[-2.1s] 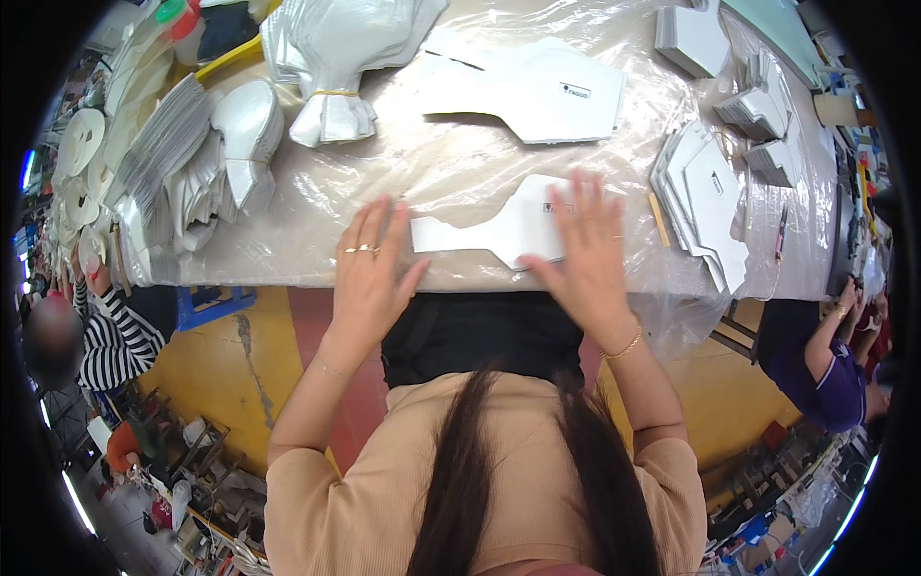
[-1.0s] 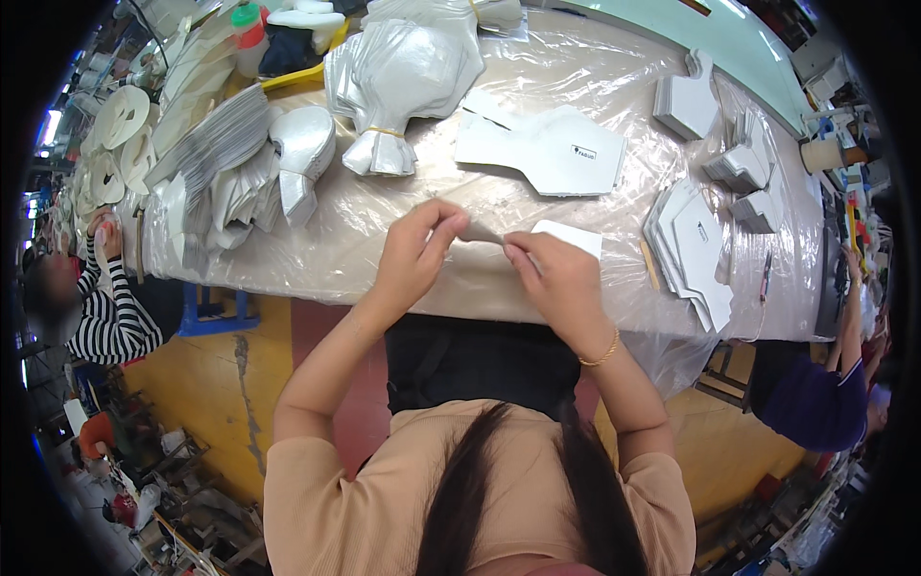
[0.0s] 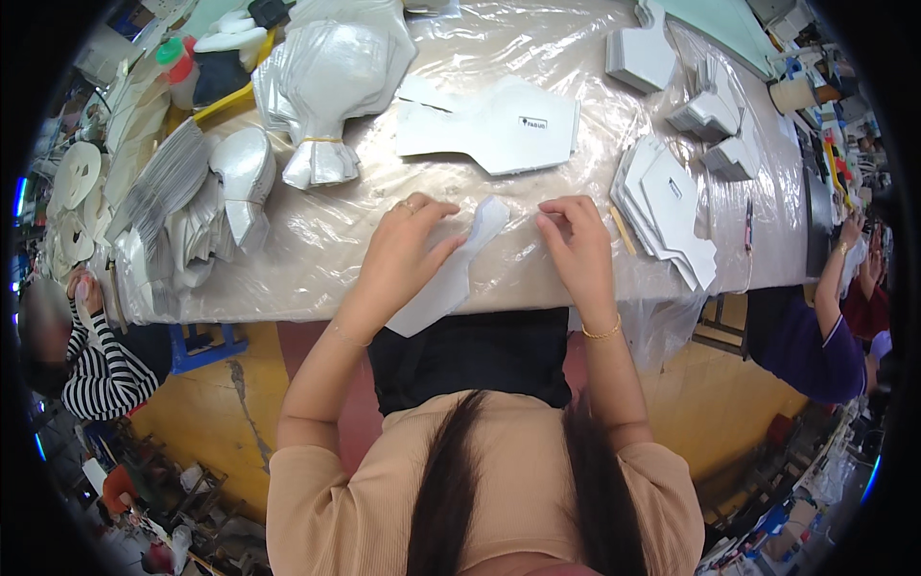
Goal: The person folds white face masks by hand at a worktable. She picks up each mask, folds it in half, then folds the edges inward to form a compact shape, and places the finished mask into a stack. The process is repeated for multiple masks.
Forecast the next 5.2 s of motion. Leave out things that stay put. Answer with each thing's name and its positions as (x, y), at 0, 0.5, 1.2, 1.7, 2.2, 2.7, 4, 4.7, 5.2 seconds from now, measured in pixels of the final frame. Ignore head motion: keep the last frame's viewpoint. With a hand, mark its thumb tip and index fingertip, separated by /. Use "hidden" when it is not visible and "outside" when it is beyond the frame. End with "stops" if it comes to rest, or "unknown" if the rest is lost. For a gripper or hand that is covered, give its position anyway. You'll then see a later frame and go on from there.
white shoe-shaped panel with logo: (448, 281) (449, 293) (451, 294) (452, 296) (452, 295) (453, 274) (447, 280) (449, 283) (444, 263)
left hand: (457, 241)/(454, 208) (487, 227)/(493, 205) (490, 229)/(495, 206) (491, 229)/(495, 206) (494, 223)/(495, 199) (493, 195)/(491, 209) (474, 203)/(462, 211) (481, 215)/(462, 224) (460, 172)/(447, 174)
right hand: (538, 219)/(543, 206) (514, 218)/(522, 212) (526, 212)/(530, 205) (513, 216)/(522, 212) (518, 225)/(524, 219) (513, 213)/(524, 205) (475, 231)/(484, 227) (476, 228)/(487, 219) (452, 332)/(458, 326)

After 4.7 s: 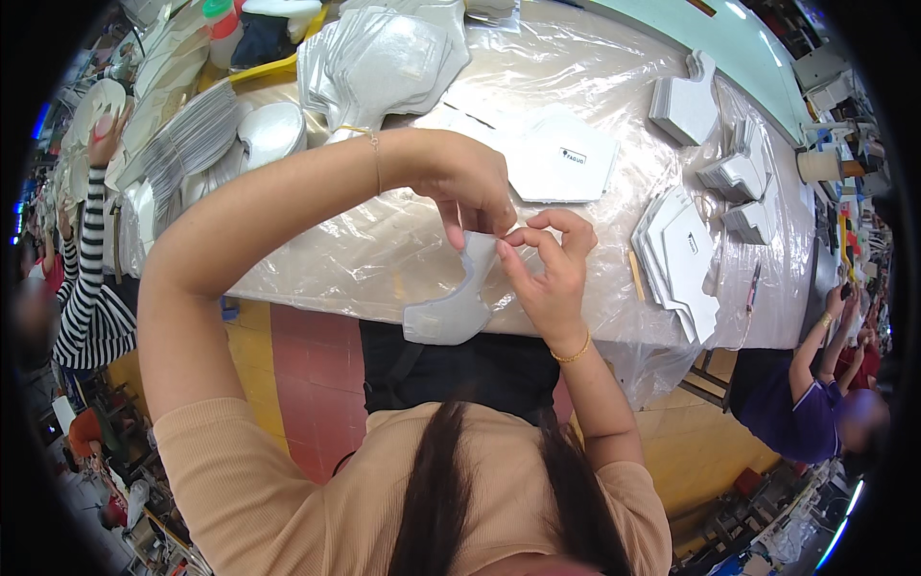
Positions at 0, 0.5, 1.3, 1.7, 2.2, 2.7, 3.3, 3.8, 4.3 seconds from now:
white shoe-shaped panel with logo: (463, 300) (462, 278) (487, 279) (485, 278) (479, 281) (478, 279) (480, 280) (486, 268) (494, 249)
left hand: (508, 239)/(487, 244) (491, 189)/(478, 188) (510, 362)/(517, 311) (513, 364)/(514, 307) (519, 358)/(513, 311) (512, 350)/(518, 295) (513, 351)/(502, 274) (523, 348)/(507, 272) (517, 316)/(505, 259)
right hand: (499, 250)/(513, 243) (458, 348)/(467, 345) (522, 251)/(538, 218) (509, 248)/(512, 209) (509, 244)/(510, 211) (507, 243)/(506, 214) (505, 242)/(502, 214) (514, 230)/(514, 201) (513, 229)/(513, 200)

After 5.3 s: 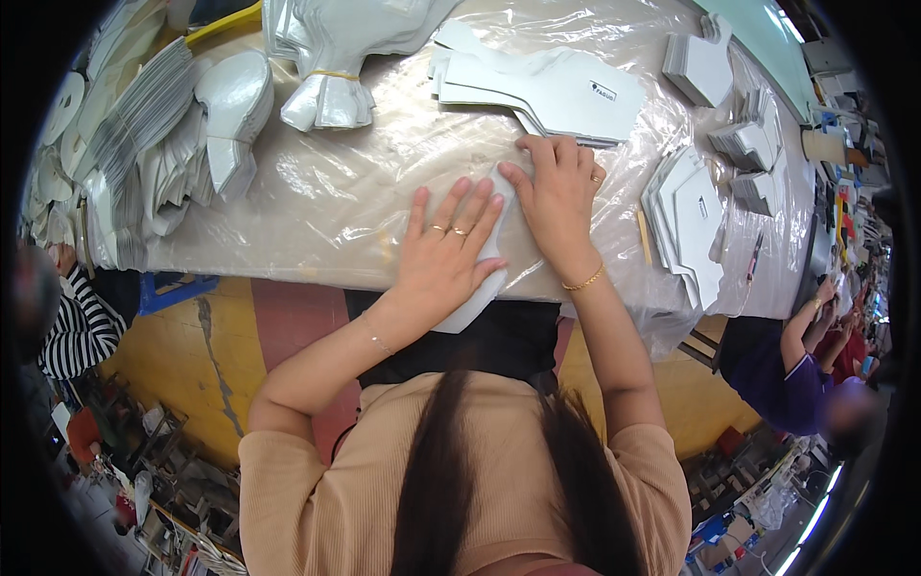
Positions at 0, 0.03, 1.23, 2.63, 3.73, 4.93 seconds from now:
white shoe-shaped panel with logo: (486, 252) (486, 252) (469, 253) (557, 95) stops
white shoe-shaped panel with logo: (698, 230) (698, 230) (698, 230) (698, 230) (541, 217) (509, 194)
left hand: (498, 258)/(500, 200) (490, 260)/(492, 203) (411, 309)/(416, 309) (466, 81)/(448, 58) (286, 190)/(279, 137) (495, 264)/(521, 237)
right hand: (512, 168)/(522, 146) (512, 167)/(522, 145) (435, 351)/(401, 282) (619, 108)/(647, 89) (738, 263)/(738, 227) (530, 249)/(524, 232)

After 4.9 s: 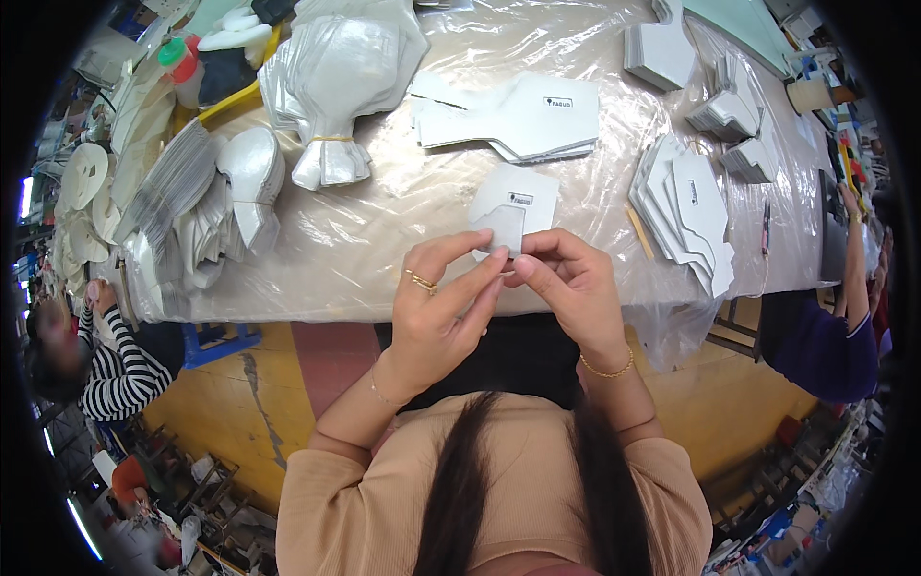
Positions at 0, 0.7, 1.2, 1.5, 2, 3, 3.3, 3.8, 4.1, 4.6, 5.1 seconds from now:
white shoe-shaped panel with logo: (507, 219) (518, 218) (518, 221) (519, 221) (512, 229) (517, 228) (523, 225) (522, 223) (534, 233) (508, 237) (513, 250)
left hand: (488, 280)/(503, 251) (510, 275)/(527, 260) (500, 270)/(510, 239) (503, 271)/(516, 245) (480, 279)/(488, 261) (490, 281)/(479, 269) (491, 278)/(484, 273) (497, 275)/(487, 278) (480, 268)/(461, 245) (494, 282)/(466, 264) (437, 261)/(419, 262)
right hand: (517, 262)/(512, 248) (536, 250)/(534, 248) (522, 255)/(522, 252) (530, 257)/(529, 255) (503, 274)/(504, 265) (505, 282)/(505, 275) (517, 281)/(517, 277) (515, 267)/(530, 257) (556, 237)/(564, 248) (506, 269)/(523, 268) (628, 214)/(622, 227)

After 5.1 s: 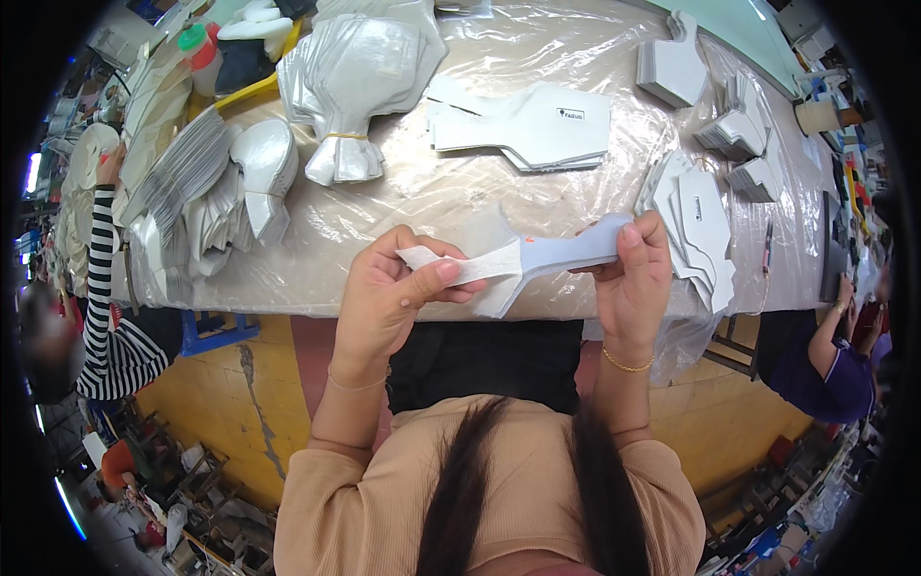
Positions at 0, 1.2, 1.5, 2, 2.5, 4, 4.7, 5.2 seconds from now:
white shoe-shaped panel with logo: (518, 256) (544, 298) (556, 279) (553, 263) (562, 267) (559, 247) (547, 239) (550, 238)
left hand: (446, 262)/(428, 262) (509, 343)/(519, 307) (556, 298)/(543, 300) (546, 284)/(538, 291) (531, 286)/(532, 286) (530, 251)/(505, 252) (518, 248)/(508, 252) (519, 244)/(504, 252)
right hand: (634, 226)/(627, 238) (607, 256)/(605, 247) (616, 280)/(606, 245) (557, 271)/(559, 248) (590, 261)/(588, 239) (555, 258)/(564, 240) (539, 248)/(554, 234) (541, 247)/(551, 234)

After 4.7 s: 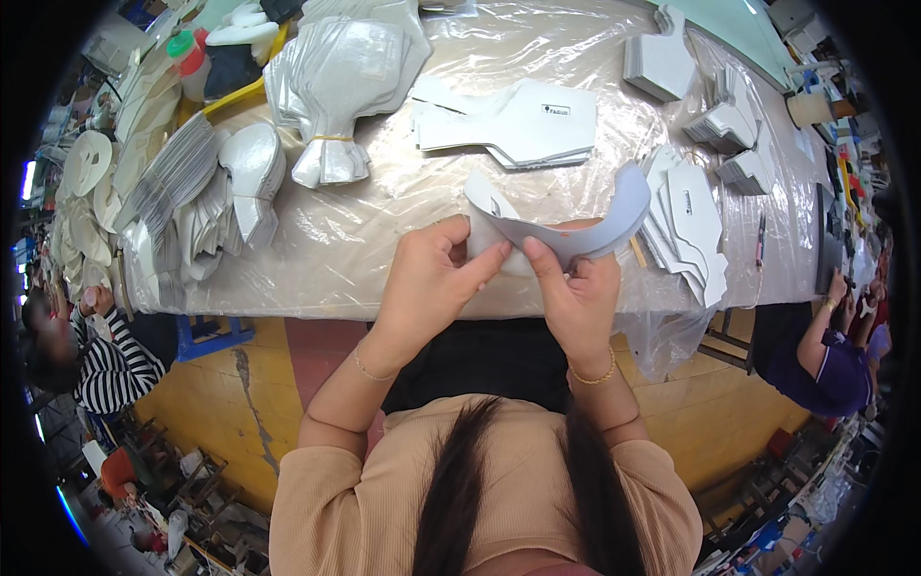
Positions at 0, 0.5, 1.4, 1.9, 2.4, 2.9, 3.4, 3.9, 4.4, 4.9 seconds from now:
white shoe-shaped panel with logo: (532, 236) (536, 235) (547, 222) (547, 210) (535, 224) (535, 232) (545, 224) (531, 237) (529, 242) (537, 236)
left hand: (504, 246)/(494, 250) (505, 242)/(490, 250) (511, 229)/(494, 241) (508, 236)/(512, 223) (505, 230)/(505, 220) (507, 236)/(506, 237) (512, 241)/(506, 232) (513, 239)/(499, 239) (500, 238)/(494, 240) (499, 241)/(490, 240)
right hand: (525, 245)/(539, 231) (527, 244)/(536, 231) (544, 226)/(564, 214) (555, 214)/(569, 197) (534, 234)/(553, 225) (536, 244)/(554, 237) (547, 230)/(567, 216) (524, 247)/(537, 238) (525, 249)/(534, 246) (539, 243)/(561, 231)

